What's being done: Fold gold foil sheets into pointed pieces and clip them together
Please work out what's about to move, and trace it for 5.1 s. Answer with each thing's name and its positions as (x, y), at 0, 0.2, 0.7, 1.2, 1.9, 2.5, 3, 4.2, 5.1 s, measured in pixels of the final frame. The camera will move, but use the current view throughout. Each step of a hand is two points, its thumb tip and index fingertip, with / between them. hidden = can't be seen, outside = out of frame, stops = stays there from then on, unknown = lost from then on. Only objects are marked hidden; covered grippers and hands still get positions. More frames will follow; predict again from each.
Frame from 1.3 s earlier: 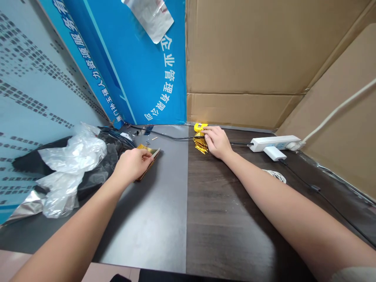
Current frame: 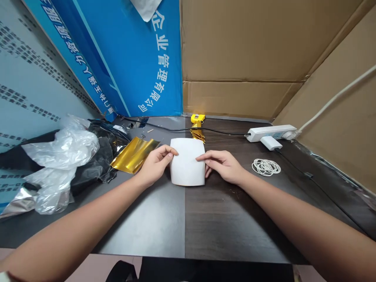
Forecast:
gold foil sheet with white back: (188, 161) (188, 161) (192, 156) (191, 152) (195, 171) (192, 184) (190, 189) stops
left hand: (177, 153)/(175, 156) (174, 153)/(176, 154) (183, 175)/(188, 166) (184, 171)/(179, 175) (189, 172)/(185, 169) (191, 174)/(184, 178) (194, 175)/(184, 178) (193, 174)/(185, 179) (188, 170)/(182, 177)
right hand: (203, 160)/(194, 159) (204, 168)/(192, 163) (200, 168)/(196, 162) (199, 161)/(197, 161) (196, 165)/(202, 150) (193, 177)/(191, 170) (191, 182)/(188, 176) (191, 183)/(189, 176) (190, 178)/(190, 161)

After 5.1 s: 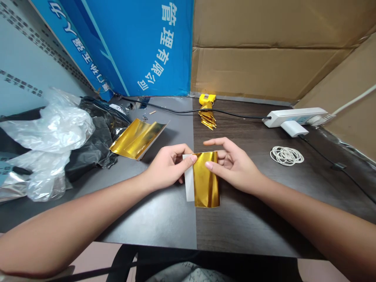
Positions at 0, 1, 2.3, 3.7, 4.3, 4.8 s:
gold foil sheet with white back: (202, 179) (202, 173) (195, 168) stops
left hand: (200, 157)/(192, 164) (196, 152)/(190, 160) (185, 152)/(182, 154) (195, 173)/(196, 164) (196, 175)/(195, 167) (196, 176)/(196, 168)
right hand: (203, 166)/(202, 146) (203, 159)/(217, 169) (204, 172)/(197, 165) (206, 178)/(194, 154) (207, 170)/(203, 169) (213, 187)/(201, 169)

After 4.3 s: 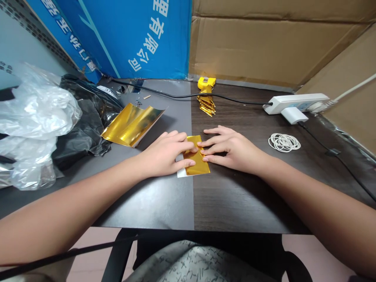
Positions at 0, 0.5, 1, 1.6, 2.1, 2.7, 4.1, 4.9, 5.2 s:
left hand: (193, 163)/(193, 154) (193, 163)/(193, 156) (194, 163)/(193, 155) (193, 164)/(194, 156) (193, 164)/(193, 155) (194, 164)/(193, 156) (187, 152)/(184, 145) (185, 158)/(179, 155) (184, 159)/(184, 157)
right hand: (205, 157)/(200, 156) (210, 174)/(199, 156) (203, 155)/(195, 139) (200, 141)/(202, 120) (200, 136)/(201, 118) (203, 156)/(203, 122) (204, 156)/(201, 134) (205, 157)/(207, 145) (208, 153)/(209, 151)

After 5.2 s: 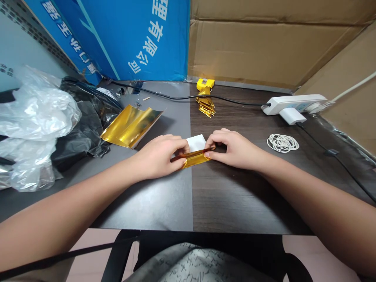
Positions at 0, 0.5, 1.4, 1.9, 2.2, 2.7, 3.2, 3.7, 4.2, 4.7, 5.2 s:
gold foil sheet with white back: (195, 151) (197, 153) (190, 158) (188, 155) stops
left hand: (183, 160)/(183, 158) (179, 165)/(188, 163) (177, 170)/(189, 168) (175, 177)/(188, 170) (174, 177)/(188, 170) (173, 179)/(187, 169) stops
right hand: (207, 154)/(208, 152) (217, 154)/(209, 160) (207, 167)/(196, 168) (202, 164)/(191, 161) (200, 171)/(188, 167) (201, 173)/(189, 166) (201, 173)/(189, 167) (192, 177)/(190, 168) stops

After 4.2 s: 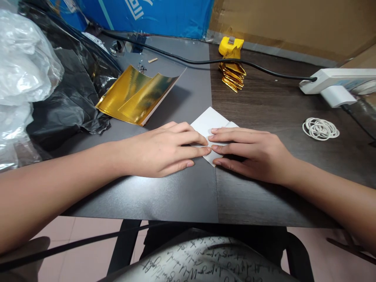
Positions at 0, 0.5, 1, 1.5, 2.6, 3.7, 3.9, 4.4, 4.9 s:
left hand: (193, 165)/(208, 154) (194, 165)/(209, 153) (193, 165)/(209, 153) (193, 165)/(209, 153) (193, 165)/(209, 153) (197, 169)/(207, 155) (197, 171)/(206, 157) (201, 178)/(213, 154) (196, 155)/(204, 138)
right hand: (216, 161)/(214, 155) (216, 160)/(215, 155) (217, 160)/(214, 154) (217, 161)/(215, 157) (216, 162)/(214, 155) (221, 158)/(212, 144) (229, 149)/(218, 135) (222, 149)/(214, 135) (225, 152)/(211, 145)

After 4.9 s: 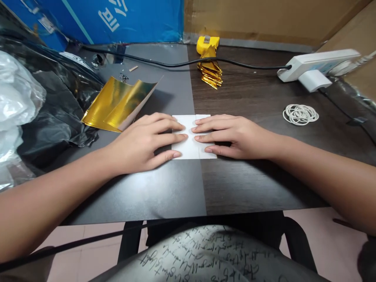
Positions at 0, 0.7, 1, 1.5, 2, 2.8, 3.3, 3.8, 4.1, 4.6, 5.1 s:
gold foil sheet with white back: (193, 137) (199, 136) (203, 138) (204, 136) (204, 136) (204, 137) (203, 137) stops
left hand: (180, 155)/(187, 138) (188, 142)/(192, 142) (196, 146)/(205, 135) (203, 156)/(205, 149) (197, 162)/(208, 152) (198, 166)/(208, 152) (198, 166)/(209, 153) (196, 170)/(211, 153) (194, 172)/(209, 155) (195, 172)/(209, 156) (192, 171)/(196, 159)
right hand: (206, 149)/(194, 143) (209, 149)/(203, 148) (209, 149)/(207, 148) (214, 149)/(208, 150) (216, 150)/(214, 150) (216, 151)/(211, 149) (216, 151)/(211, 149) (212, 153)/(213, 150) (213, 152)/(212, 149) (210, 153)/(210, 146) (207, 151)/(208, 148)

